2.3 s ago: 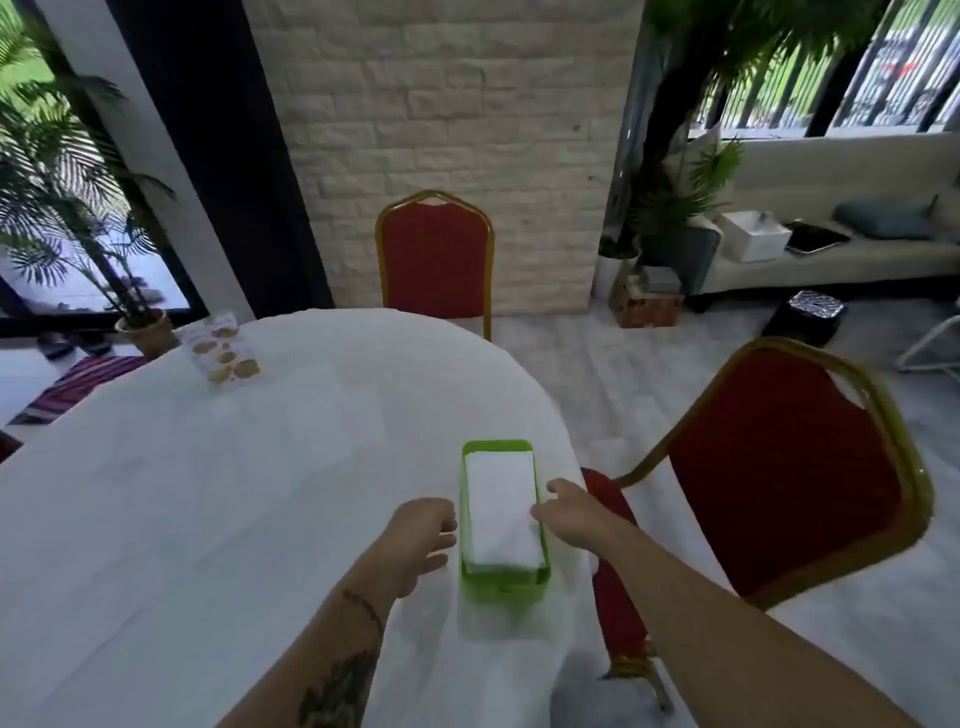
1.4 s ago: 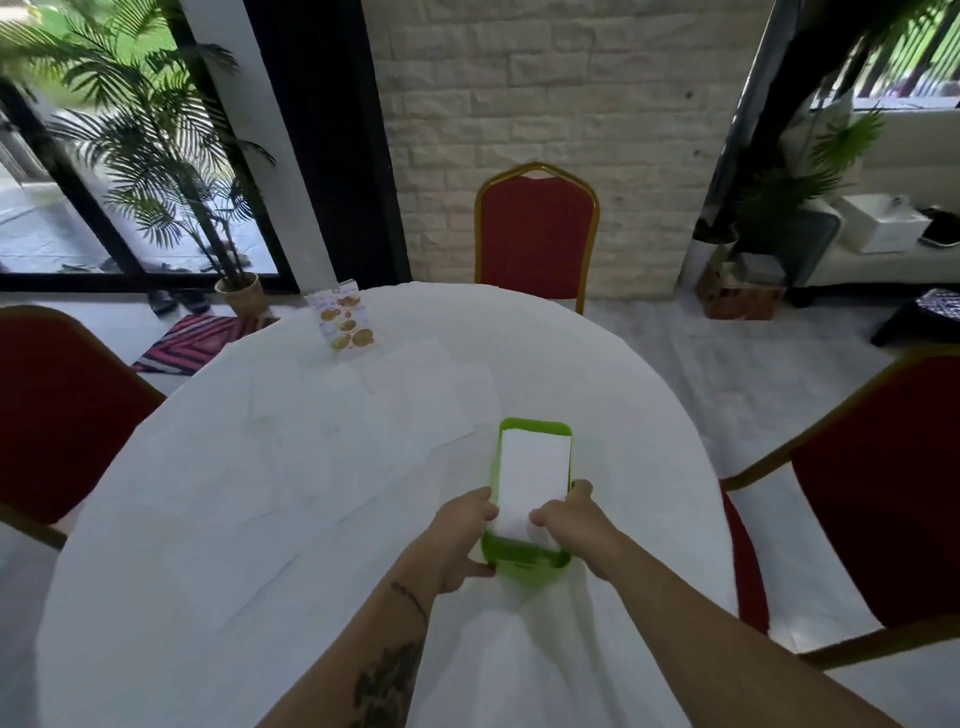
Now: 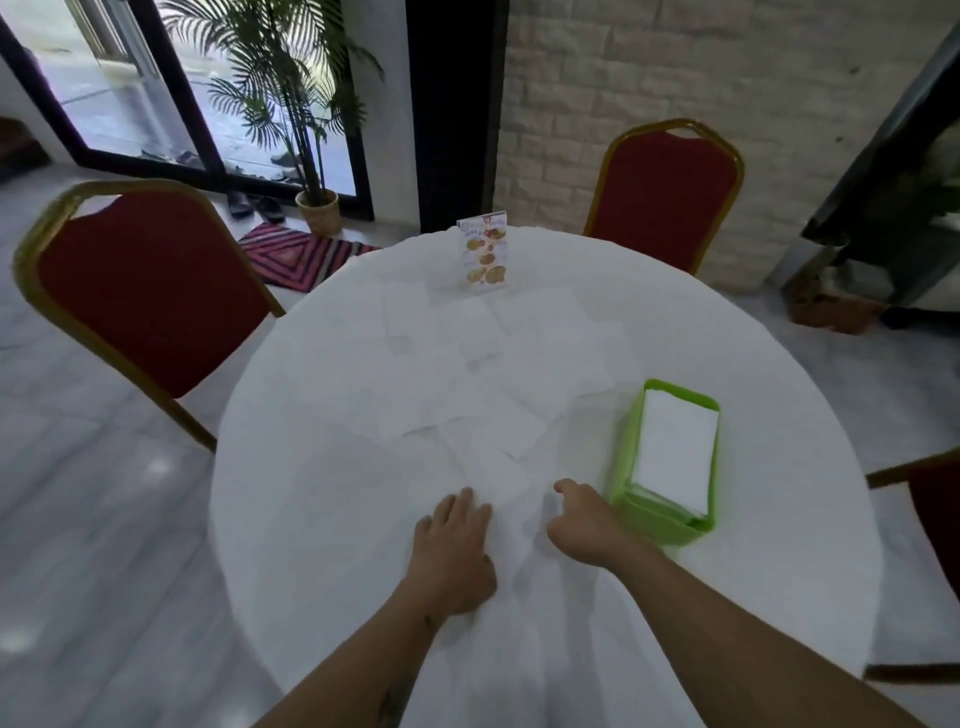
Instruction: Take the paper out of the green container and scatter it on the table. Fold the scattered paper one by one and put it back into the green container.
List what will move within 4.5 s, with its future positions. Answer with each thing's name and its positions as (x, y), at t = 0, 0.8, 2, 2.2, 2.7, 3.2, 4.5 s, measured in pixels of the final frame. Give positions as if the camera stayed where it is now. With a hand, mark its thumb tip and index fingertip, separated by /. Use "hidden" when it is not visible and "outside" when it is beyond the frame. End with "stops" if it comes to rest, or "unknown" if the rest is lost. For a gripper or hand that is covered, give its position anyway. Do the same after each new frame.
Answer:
white paper napkin: (487, 462) (460, 507) (420, 524) (413, 527) (411, 533) (409, 533) (677, 448)
left hand: (484, 553)/(483, 499) (450, 561)/(470, 528) (403, 561)/(395, 510) (405, 564)/(386, 510) (361, 572)/(360, 512) (387, 574)/(377, 521) (658, 492)/(651, 451)
right hand: (554, 522)/(557, 485) (520, 537)/(519, 531) (477, 532)/(450, 519) (457, 543)/(425, 529) (468, 534)/(459, 514) (413, 547)/(417, 548) (719, 473)/(713, 451)

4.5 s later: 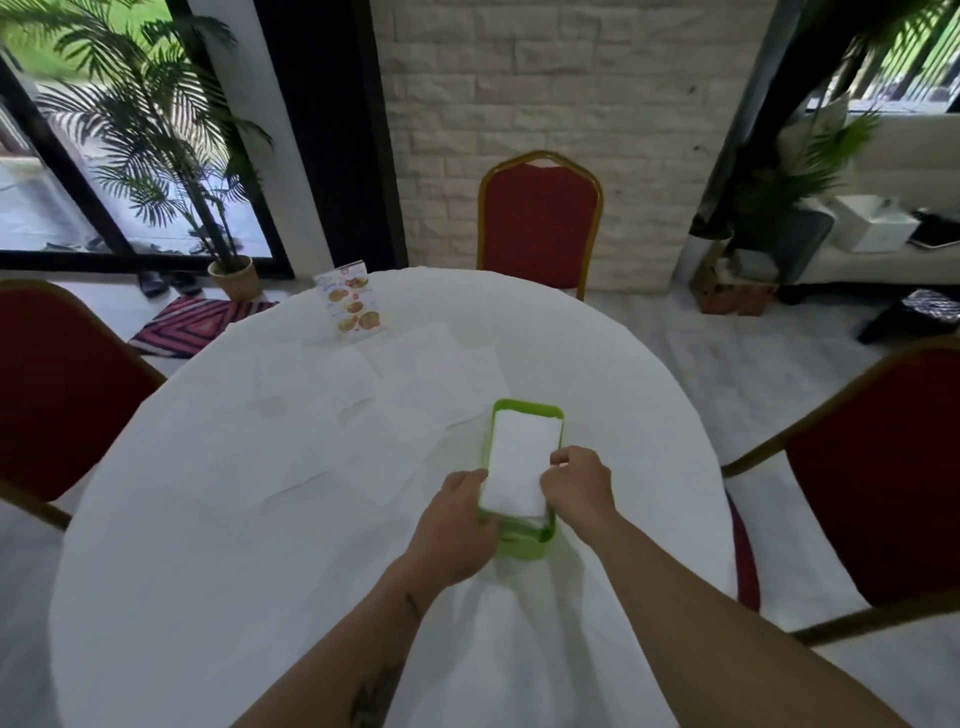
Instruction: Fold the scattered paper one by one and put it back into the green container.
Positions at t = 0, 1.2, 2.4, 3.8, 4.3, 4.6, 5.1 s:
white paper napkin: (386, 459) (388, 481) (351, 560) (351, 565) (488, 447) (513, 461) (520, 460)
left hand: (489, 512)/(487, 471) (379, 540)/(388, 495) (284, 659)/(328, 628) (271, 622)/(306, 579) (394, 512)/(411, 477) (452, 510)/(465, 474) (470, 509)/(487, 473)
right hand: (550, 481)/(552, 459) (393, 528)/(408, 502) (384, 589)/(381, 559) (363, 579)/(363, 585) (511, 474)/(511, 477) (544, 493)/(538, 489) (541, 495)/(543, 488)

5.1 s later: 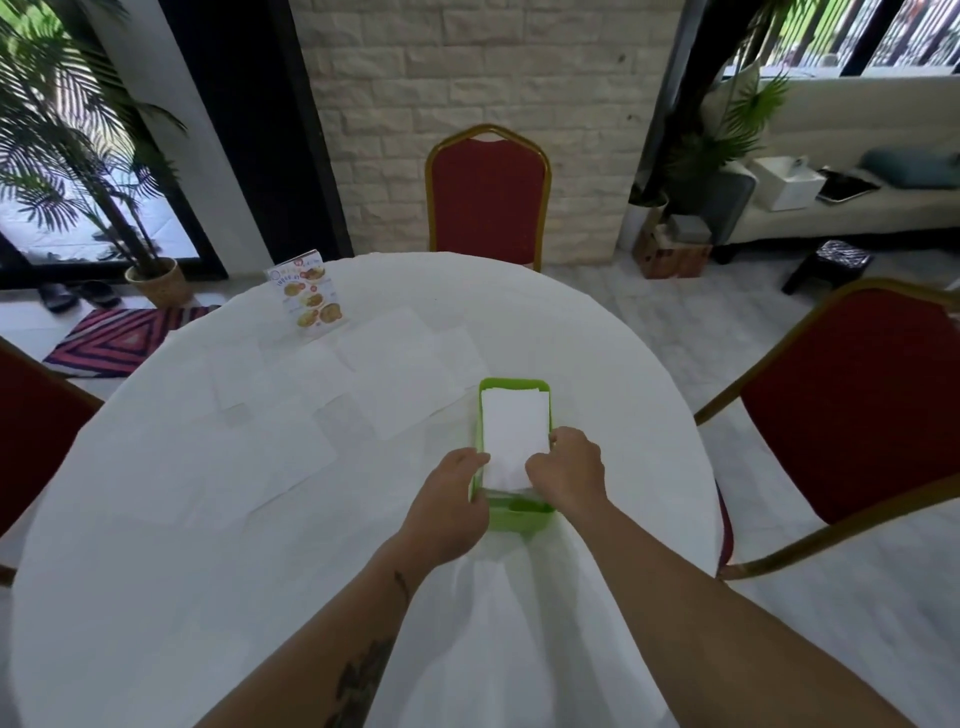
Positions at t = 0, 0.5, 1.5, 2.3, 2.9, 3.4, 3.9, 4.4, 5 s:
white paper napkin: (274, 462) (274, 462) (290, 468) (355, 522) (348, 549) (345, 541) (376, 473) (515, 441) (511, 435)
white paper napkin: (171, 491) (171, 491) (171, 491) (284, 523) (308, 517) stops
left hand: (475, 492)/(486, 453) (410, 497)/(434, 476) (291, 544)/(285, 494) (309, 630)/(338, 570) (294, 637)/(314, 570) (296, 640)/(327, 579) (327, 534)/(339, 489) (467, 500)/(472, 461) (493, 484)/(496, 456)
right hand: (543, 467)/(543, 460) (492, 487)/(490, 449) (366, 546)/(365, 503) (392, 550)/(388, 549) (383, 588)/(400, 549) (357, 567)/(355, 571) (394, 480)/(395, 488) (550, 482)/(543, 469) (521, 480)/(522, 453)

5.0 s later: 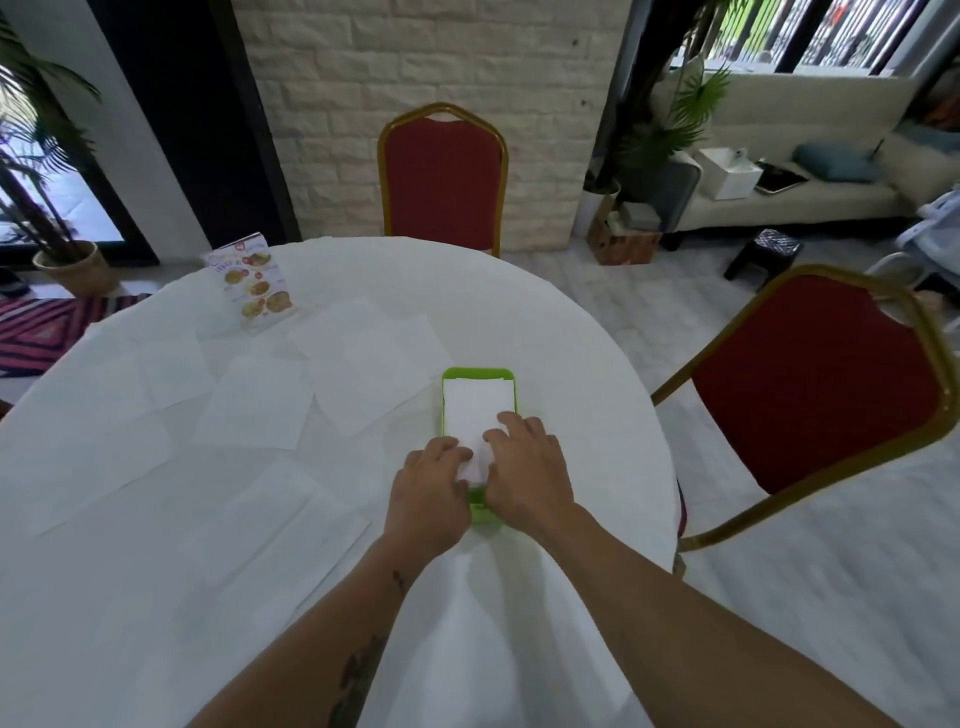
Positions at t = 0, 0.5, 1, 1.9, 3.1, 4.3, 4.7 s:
white paper napkin: (262, 528) (262, 528) (297, 530) (298, 567) (254, 571) (241, 575) (250, 589)
left hand: (460, 478)/(462, 449) (372, 506)/(382, 476) (292, 613)/(272, 559) (219, 700)/(232, 605) (158, 709)/(177, 623) (155, 727)/(179, 639) (160, 713)/(194, 646)
right hand: (489, 472)/(489, 444) (434, 466)/(416, 444) (371, 564)/(363, 528) (342, 608)/(357, 559) (270, 607)/(283, 554) (239, 622)/(233, 620) (272, 622)/(257, 615)

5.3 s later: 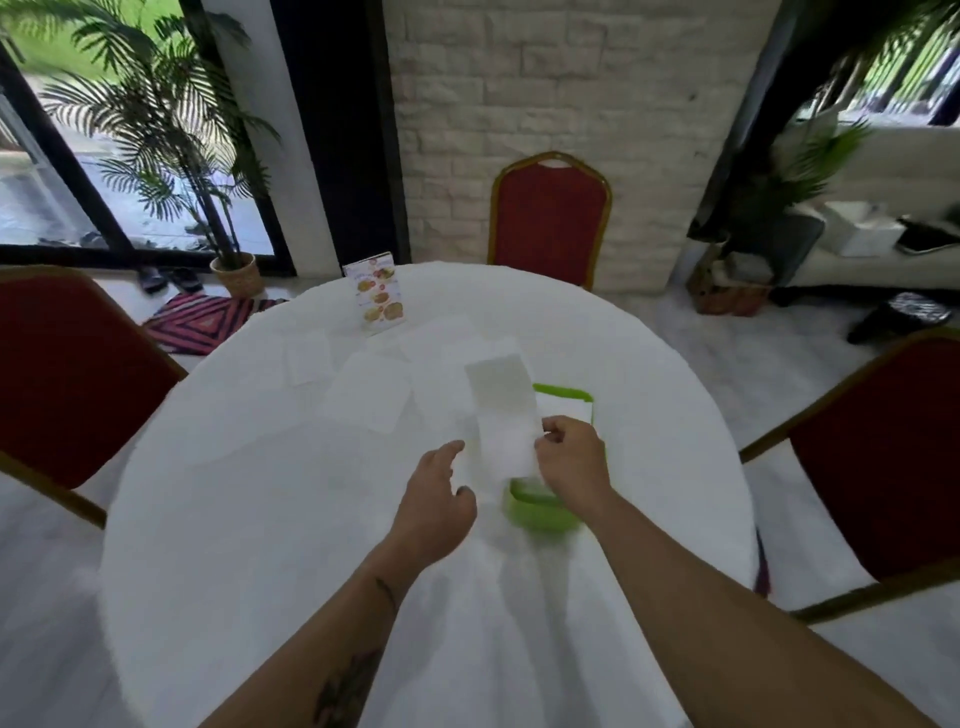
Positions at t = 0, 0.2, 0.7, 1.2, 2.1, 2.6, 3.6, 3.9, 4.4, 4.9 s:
white paper napkin: (504, 417) (558, 442) (562, 438) (558, 439) stops
white paper napkin: (367, 390) (367, 390) (367, 390) (367, 390) (364, 389) (365, 425) (382, 509) (362, 515) (368, 526) (389, 492)
left hand: (462, 489)/(463, 442) (509, 499)/(509, 454) (527, 503)/(527, 458) (511, 506)/(523, 462) (360, 435)/(364, 403) (348, 479)/(356, 441) (316, 552)/(348, 518) (283, 531)/(307, 504) (308, 556)/(340, 514) (341, 501)/(356, 478)
right hand: (544, 447)/(527, 435) (596, 471)/(585, 462) (574, 465)/(584, 434) (545, 472)/(540, 429) (389, 453)/(399, 430) (414, 491)/(423, 463) (412, 512)/(409, 496) (359, 565)/(368, 520) (371, 517)/(384, 515) (402, 484)/(394, 491)

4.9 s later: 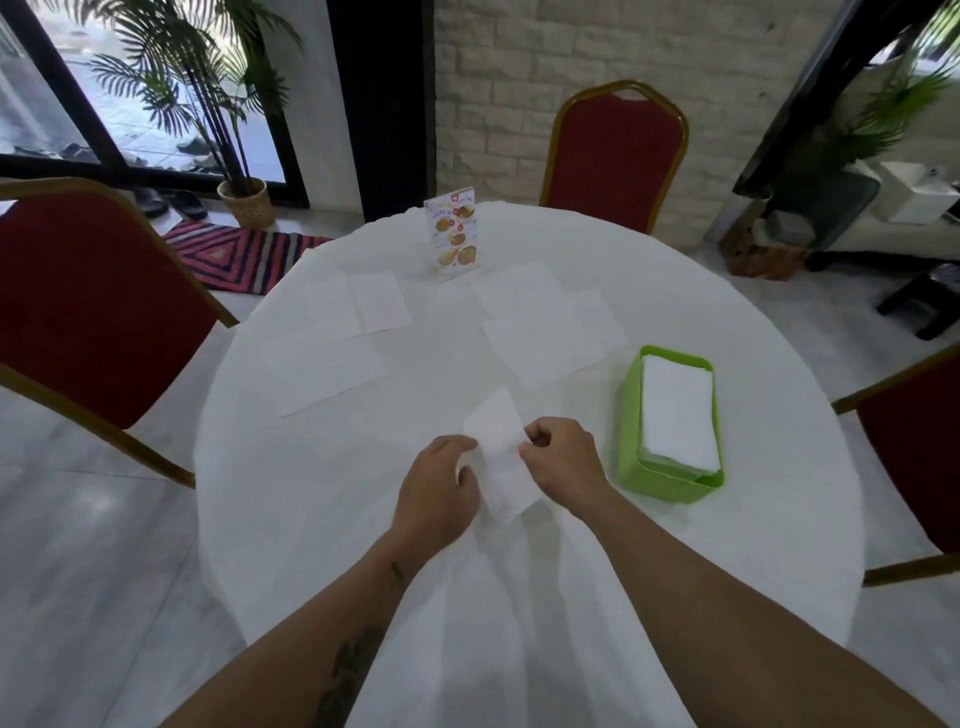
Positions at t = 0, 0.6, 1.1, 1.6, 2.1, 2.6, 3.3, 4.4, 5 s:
white paper napkin: (502, 455) (684, 413) stops
left hand: (463, 465)/(473, 440) (642, 444)/(642, 402) (665, 461)/(661, 418) (666, 463)/(651, 424) (661, 455)/(645, 426) (473, 415)/(487, 398) (321, 429)/(306, 388) (325, 432)/(316, 380) (329, 420)/(328, 383)
right hand: (531, 450)/(529, 458) (726, 433)/(712, 424) (729, 427)/(716, 415) (712, 442)/(704, 409) (688, 452)/(687, 430) (548, 417)/(541, 384) (438, 445)/(443, 415) (422, 452)/(428, 423) (413, 455)/(420, 425)

